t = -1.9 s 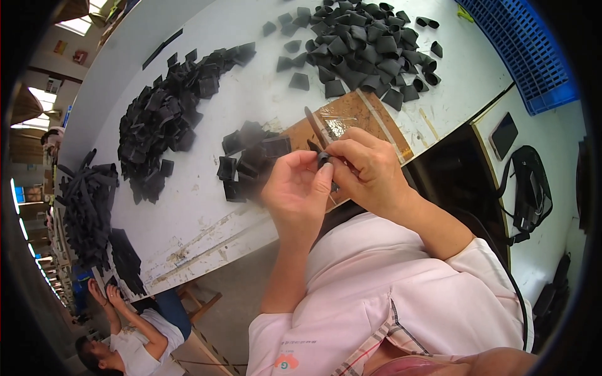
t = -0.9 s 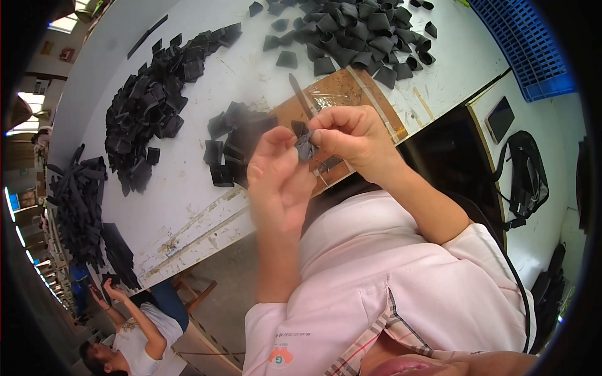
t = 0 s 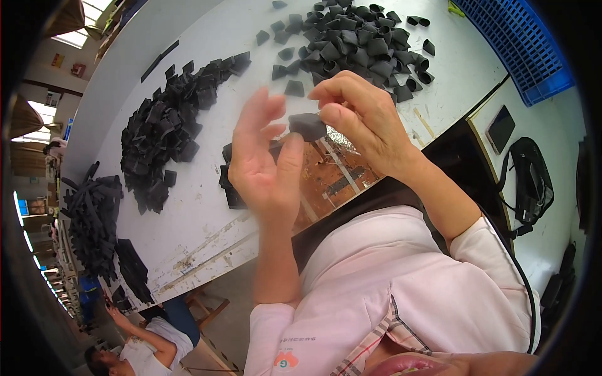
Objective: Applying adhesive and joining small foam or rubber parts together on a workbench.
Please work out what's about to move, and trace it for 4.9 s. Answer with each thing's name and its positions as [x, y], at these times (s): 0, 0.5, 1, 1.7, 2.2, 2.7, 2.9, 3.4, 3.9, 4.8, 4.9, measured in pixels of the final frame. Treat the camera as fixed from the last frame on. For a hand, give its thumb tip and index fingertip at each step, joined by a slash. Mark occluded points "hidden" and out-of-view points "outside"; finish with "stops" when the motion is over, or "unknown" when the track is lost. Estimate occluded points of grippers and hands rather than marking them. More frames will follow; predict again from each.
small black fabric sleeve: [307, 126] [281, 133] [284, 127] [293, 123] [313, 122] [316, 123] [316, 118] hidden hidden hidden hidden
small black fabric sleeve: [228, 176] [228, 176] [228, 176] [228, 176] [228, 176] [228, 176] [228, 176] [223, 176] [288, 176] [310, 167] [318, 169]
left hand: [288, 126]/[263, 98] [255, 147]/[254, 133] [278, 132]/[277, 114] [293, 126]/[295, 119] [284, 124]/[292, 108] [300, 131]/[301, 133] [283, 136]/[287, 138] [218, 174]/[214, 174] [273, 178]/[271, 165] [301, 173]/[295, 167] [300, 174]/[292, 166]
right hand: [312, 118]/[321, 110] [306, 140]/[309, 127] [305, 139]/[306, 126] [309, 135]/[315, 131] [311, 131]/[314, 123] [317, 136]/[324, 134] [321, 122]/[324, 123] [331, 142]/[326, 144] [300, 189]/[306, 180] [324, 171]/[324, 166] [327, 167]/[329, 160]

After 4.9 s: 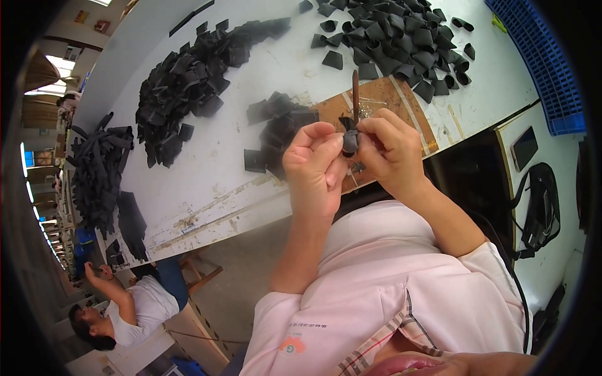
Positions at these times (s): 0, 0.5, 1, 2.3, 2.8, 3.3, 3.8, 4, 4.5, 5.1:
small black fabric sleeve: [350, 139] [354, 111] [363, 89] hidden hidden hidden hidden hidden hidden hidden
small black fabric sleeve: [258, 113] [258, 113] [258, 113] [254, 112] [305, 141] [358, 154] [353, 156] [352, 156] [339, 136] [350, 143]
left hand: [331, 140]/[324, 130] [315, 112]/[322, 92] [333, 86]/[318, 57] [250, 117]/[240, 106] [285, 137]/[293, 133] [339, 156]/[349, 147] [340, 157]/[345, 150] [339, 158]/[344, 152] [340, 146]/[337, 142] [329, 141]/[326, 129]
right hand: [359, 139]/[362, 132] [352, 91]/[359, 118] [356, 88]/[367, 72] [393, 88]/[380, 100] [328, 156]/[322, 131] [365, 143]/[360, 151] [358, 148]/[355, 153] [354, 150]/[354, 155] [346, 155]/[358, 139] [363, 130]/[369, 144]

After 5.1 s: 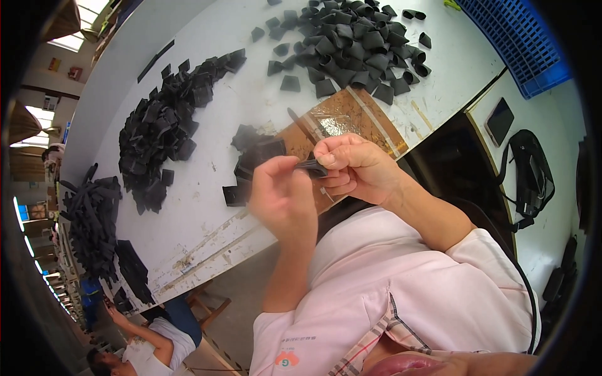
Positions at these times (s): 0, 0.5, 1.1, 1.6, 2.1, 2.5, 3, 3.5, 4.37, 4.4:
small black fabric sleeve: [311, 167] [296, 132] [292, 128] [287, 119] [284, 127] [280, 123] [293, 114] [283, 117] hidden hidden
small black fabric sleeve: [233, 196] [233, 196] [233, 196] [233, 196] [233, 196] [233, 196] [233, 196] [233, 196] [273, 195] [282, 195]
left hand: [294, 168]/[289, 157] [274, 135]/[279, 120] [281, 132]/[273, 104] [279, 118]/[282, 104] [258, 124]/[261, 115] [253, 136]/[253, 123] [285, 116]/[283, 109] [287, 118]/[288, 116] [252, 184]/[255, 183] [261, 182]/[264, 180]
right hand: [320, 153]/[329, 164] [296, 107]/[311, 132] [286, 108]/[307, 126] [300, 128]/[300, 110] [297, 134]/[302, 118] [306, 123]/[306, 120] [305, 126]/[303, 117] [309, 122]/[312, 115] [285, 193]/[290, 174] [287, 188]/[290, 174]

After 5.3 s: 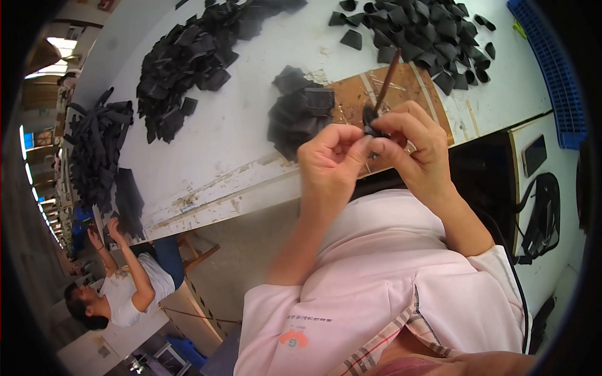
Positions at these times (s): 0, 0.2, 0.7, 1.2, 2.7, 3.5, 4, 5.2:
small black fabric sleeve: [371, 126] [366, 126] [379, 133] [410, 72] [403, 64] [360, 69] [414, 28] [424, 275]
left hand: [367, 137]/[363, 139] [371, 133]/[366, 135] [367, 129]/[362, 118] [338, 66]/[356, 54] [337, 72]/[337, 59] [379, 85]/[370, 94] [341, 72]/[349, 53] [370, 165]/[364, 177]
right hand: [377, 137]/[385, 124] [380, 135]/[383, 128] [394, 124]/[391, 126] [383, 45]/[389, 80] [387, 92]/[393, 74] [395, 68]/[402, 66] [401, 44]/[400, 58] [410, 154]/[421, 160]

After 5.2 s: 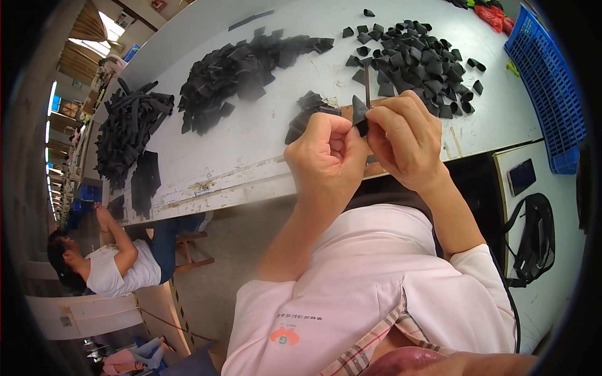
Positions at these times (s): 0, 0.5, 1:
left hand: [351, 128]/[346, 132] [287, 137]/[279, 135] [290, 144]/[290, 142]
right hand: [378, 123]/[378, 114] [437, 66]/[437, 64] [323, 153]/[329, 147]

